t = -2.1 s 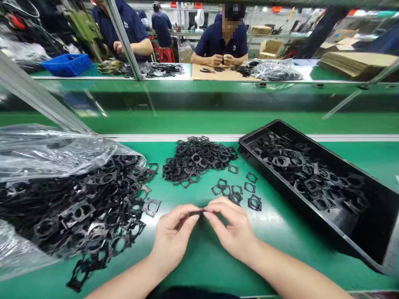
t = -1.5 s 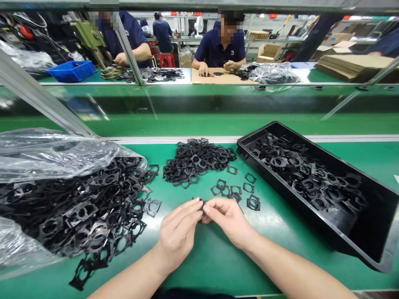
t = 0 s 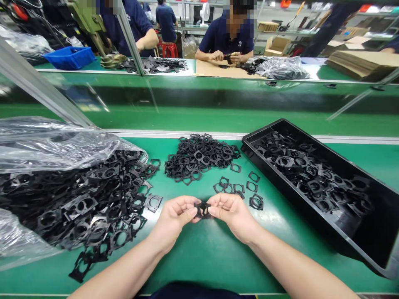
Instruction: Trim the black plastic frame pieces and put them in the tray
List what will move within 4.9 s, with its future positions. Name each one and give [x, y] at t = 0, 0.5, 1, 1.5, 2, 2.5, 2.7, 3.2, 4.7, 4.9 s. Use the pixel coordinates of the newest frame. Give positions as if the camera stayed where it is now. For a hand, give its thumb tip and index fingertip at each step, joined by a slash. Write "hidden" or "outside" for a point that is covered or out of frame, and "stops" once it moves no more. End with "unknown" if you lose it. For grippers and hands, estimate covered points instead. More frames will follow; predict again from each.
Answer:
black plastic frame with fitted insert: [203, 209] [202, 214] [203, 209] [204, 211] [205, 211] [205, 211] [205, 213] [204, 211] [232, 174] [335, 154]
left hand: [200, 208]/[201, 204] [202, 208]/[203, 214] [202, 208]/[204, 208] [205, 209]/[206, 211] [203, 207]/[205, 209] [203, 206]/[204, 211] [201, 208]/[201, 215] [202, 207]/[202, 212] [204, 209]/[201, 195] [184, 202]/[187, 200]
right hand: [208, 208]/[208, 208] [205, 213]/[208, 218] [207, 208]/[207, 211] [208, 207]/[209, 210] [209, 208]/[215, 212] [207, 210]/[213, 211] [206, 212]/[213, 213] [208, 208]/[212, 210] [238, 183]/[243, 175] [294, 157]/[301, 152]

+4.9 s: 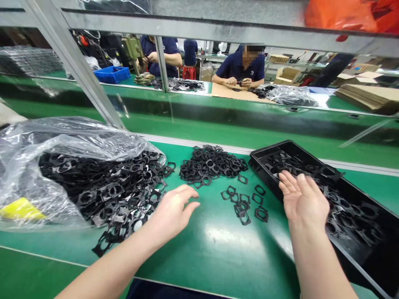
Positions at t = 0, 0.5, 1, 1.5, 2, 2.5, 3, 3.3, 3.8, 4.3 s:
black rectangular plastic frame: [170, 165] [175, 169] [167, 176] [173, 199] [215, 212] [215, 210] stops
small black plastic ring frame: [231, 191] [231, 191] [229, 192] [227, 193] [231, 203] [217, 203] [213, 206] stops
left hand: [197, 200]/[199, 199] [172, 172]/[172, 172] [167, 176]/[166, 178] [174, 196]/[174, 198] [214, 212]/[218, 209] [216, 209]/[218, 202] [214, 208]/[215, 204] [213, 212]/[217, 203] [211, 219]/[218, 204] [210, 211]/[215, 205]
right hand: [297, 173]/[305, 170] [236, 192]/[233, 188] [226, 200]/[224, 191] [229, 195]/[227, 194] [235, 199]/[232, 200] [221, 207]/[218, 209] [217, 213]/[215, 214] [219, 210]/[216, 211] stops

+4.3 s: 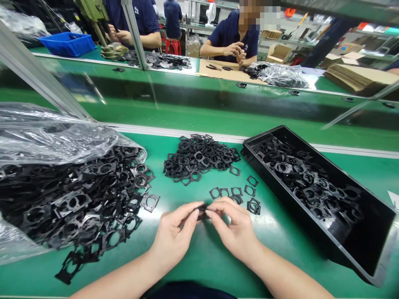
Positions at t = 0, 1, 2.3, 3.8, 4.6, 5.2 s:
left hand: [198, 215]/[205, 205] [204, 221]/[211, 210] [197, 214]/[201, 208] [199, 211]/[199, 207] [198, 213]/[198, 210] [196, 216]/[197, 214]
right hand: [211, 213]/[207, 215] [212, 213]/[215, 221] [211, 214]/[209, 215] [207, 219]/[206, 222] [213, 216]/[207, 217] [214, 218]/[206, 218]

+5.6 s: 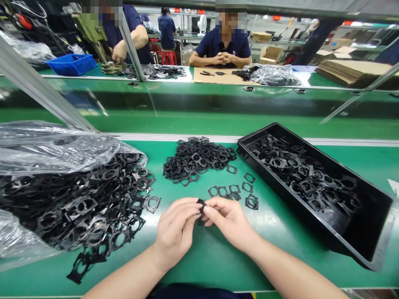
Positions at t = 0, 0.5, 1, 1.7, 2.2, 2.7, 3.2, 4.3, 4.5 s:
black rectangular plastic frame: [201, 208] [201, 209] [200, 210] [200, 217] [201, 211] [201, 212] [203, 210] stops
small black plastic ring frame: [201, 208] [201, 209] [200, 210] [200, 217] [201, 211] [201, 212] [203, 210] stops
left hand: [193, 214]/[202, 213] [197, 207]/[194, 210] [200, 207]/[197, 210] [199, 209]/[201, 217] [199, 209]/[204, 208] [200, 209]/[204, 209] [202, 209]/[203, 214] stops
right hand: [203, 208]/[202, 213] [205, 211]/[207, 216] [203, 211]/[205, 209] [204, 218]/[207, 222] [205, 212]/[207, 213] [207, 214]/[206, 217] [207, 210]/[207, 212] [206, 210]/[211, 210] [206, 208]/[211, 208]

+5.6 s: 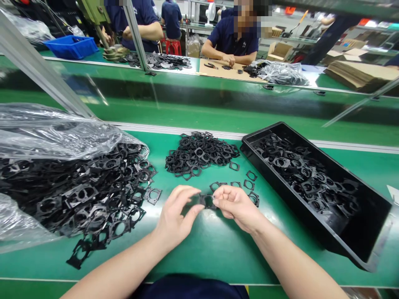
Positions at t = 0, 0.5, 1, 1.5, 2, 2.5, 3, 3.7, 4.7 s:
black rectangular plastic frame: [206, 201] [204, 198] [202, 201] [201, 201] [202, 201] [202, 201] [202, 203] [201, 204] [203, 208]
small black plastic ring frame: [208, 201] [204, 198] [203, 201] [202, 201] [202, 201] [202, 201] [202, 203] [201, 204] [203, 208]
left hand: [202, 205]/[202, 192] [199, 201]/[202, 203] [202, 204]/[204, 201] [201, 205]/[204, 202] [200, 204]/[202, 202] [200, 206]/[203, 202] [200, 205]/[204, 203] [199, 206]/[204, 206] [200, 209]/[207, 208]
right hand: [212, 201]/[216, 200] [210, 198]/[211, 198] [212, 203]/[205, 202] [211, 206]/[204, 205] [210, 206]/[206, 207] [208, 207]/[204, 204] [210, 206]/[206, 205] [211, 206]/[206, 207] [223, 195]/[217, 193]

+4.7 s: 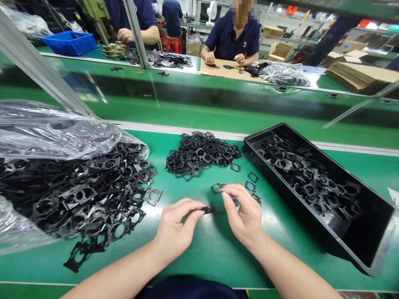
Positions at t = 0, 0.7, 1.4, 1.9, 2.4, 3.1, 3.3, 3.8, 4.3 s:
black rectangular plastic frame: [205, 211] [204, 210] [204, 210] [203, 209] [206, 209] [205, 205] stops
small black plastic ring frame: [205, 211] [204, 210] [205, 210] [204, 209] [206, 209] [206, 205] stops
left hand: [202, 212]/[209, 211] [204, 213]/[207, 211] [197, 214]/[201, 210] [198, 215]/[202, 210] [196, 213]/[205, 211] [198, 211]/[200, 200] [202, 206]/[199, 206] [202, 200]/[200, 204] [204, 201]/[202, 204]
right hand: [226, 197]/[220, 195] [214, 209]/[211, 215] [212, 212]/[210, 210] [213, 212]/[209, 213] [214, 210]/[209, 211] [212, 205]/[215, 211] [210, 207]/[212, 208] [211, 202]/[212, 200] [210, 203]/[211, 200]

